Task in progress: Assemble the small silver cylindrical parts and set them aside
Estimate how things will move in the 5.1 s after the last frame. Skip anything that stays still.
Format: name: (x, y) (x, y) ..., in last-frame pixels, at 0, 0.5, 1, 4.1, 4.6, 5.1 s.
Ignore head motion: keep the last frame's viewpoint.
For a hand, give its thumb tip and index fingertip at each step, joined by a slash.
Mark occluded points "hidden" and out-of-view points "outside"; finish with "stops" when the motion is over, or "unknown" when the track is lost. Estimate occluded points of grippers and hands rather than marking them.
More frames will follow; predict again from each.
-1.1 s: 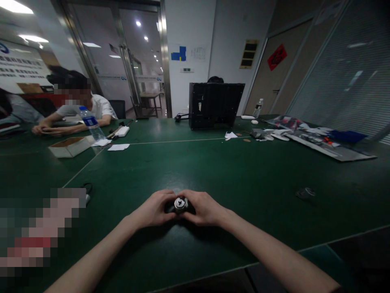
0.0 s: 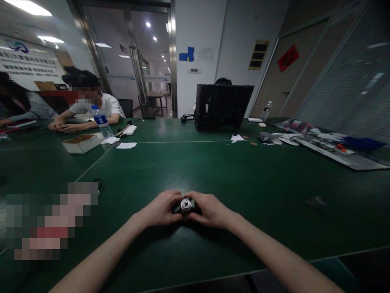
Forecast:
right hand: (189, 219)/(183, 199) (188, 215)/(185, 196) (192, 199)/(193, 190) unknown

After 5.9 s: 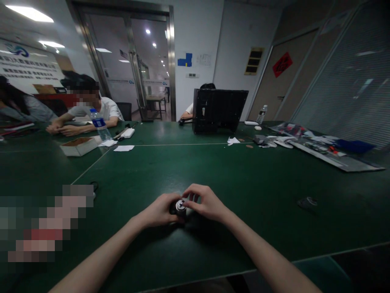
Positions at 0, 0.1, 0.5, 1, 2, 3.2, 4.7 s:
left hand: (184, 224)/(186, 208) (185, 223)/(187, 208) (185, 221)/(187, 208) (186, 210)/(187, 207) (189, 211)/(191, 206) (186, 217)/(185, 211) (180, 219)/(183, 209)
right hand: (184, 207)/(184, 201) (183, 207)/(182, 204) (183, 207)/(181, 205) (186, 200)/(180, 194) (185, 200)/(180, 195) (187, 204)/(184, 201) (198, 215)/(192, 207)

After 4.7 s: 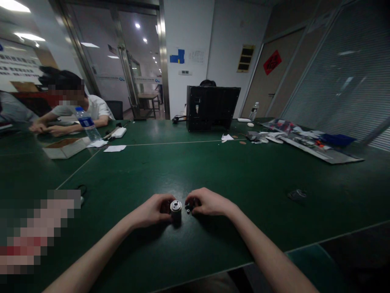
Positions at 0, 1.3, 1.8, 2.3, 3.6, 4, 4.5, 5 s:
large silver cylinder: (176, 210) (326, 213) stops
tiny metal insert: (188, 211) (189, 211) (189, 211) hidden (178, 211) stops
left hand: (174, 220)/(177, 209) (176, 216)/(178, 201) (176, 215)/(178, 201) (176, 217)/(178, 206) (178, 215)/(180, 216) (178, 213)/(179, 216) stops
right hand: (192, 214)/(186, 207) (314, 211)/(321, 207) (316, 212)/(347, 201) (192, 222)/(187, 211) (181, 212)/(177, 212) stops

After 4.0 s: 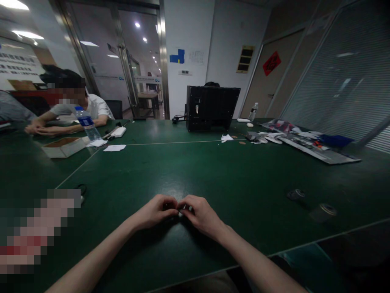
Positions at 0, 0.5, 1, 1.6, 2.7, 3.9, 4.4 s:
tiny metal insert: (179, 210) (178, 210) (178, 210) (180, 210) (179, 209) (329, 206) (328, 206)
right hand: (183, 211)/(177, 210) (181, 210)/(178, 209) (181, 212)/(179, 210) (184, 211)/(180, 210) (184, 212)/(181, 209) (333, 206)/(335, 207) (331, 208)/(335, 209)

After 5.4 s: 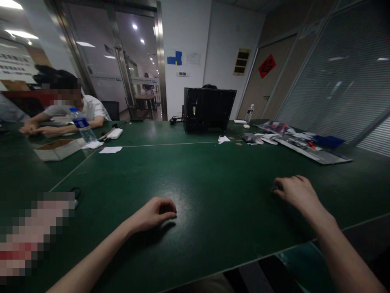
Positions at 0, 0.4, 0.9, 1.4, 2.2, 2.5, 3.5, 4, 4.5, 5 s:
small silver cylinder: (277, 190) (200, 200) (178, 209) stops
left hand: (177, 215)/(176, 216) (177, 215)/(176, 215) (175, 219)/(177, 209) (174, 219)/(177, 210) (174, 218)/(176, 210) (174, 219)/(176, 206) (174, 212)/(176, 206) (172, 208)/(174, 206) stops
right hand: (276, 191)/(274, 187) (204, 205)/(195, 189) (180, 219)/(170, 199) (175, 223)/(170, 200) (180, 216)/(175, 204) (180, 213)/(178, 203) (180, 214)/(178, 204) (180, 215)/(178, 204) stops

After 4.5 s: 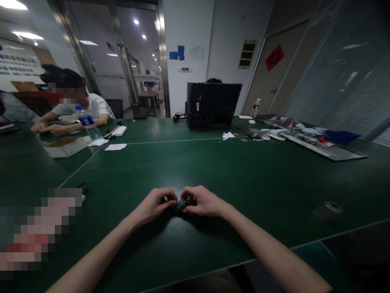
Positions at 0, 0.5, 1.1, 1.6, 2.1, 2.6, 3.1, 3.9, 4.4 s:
left hand: (176, 202)/(177, 205) (176, 202)/(177, 204) (177, 202)/(177, 205) (178, 205)/(176, 206) (177, 203)/(177, 205) (176, 198)/(176, 201) (176, 200)/(179, 201) (178, 207)/(181, 195) (179, 209)/(182, 193)

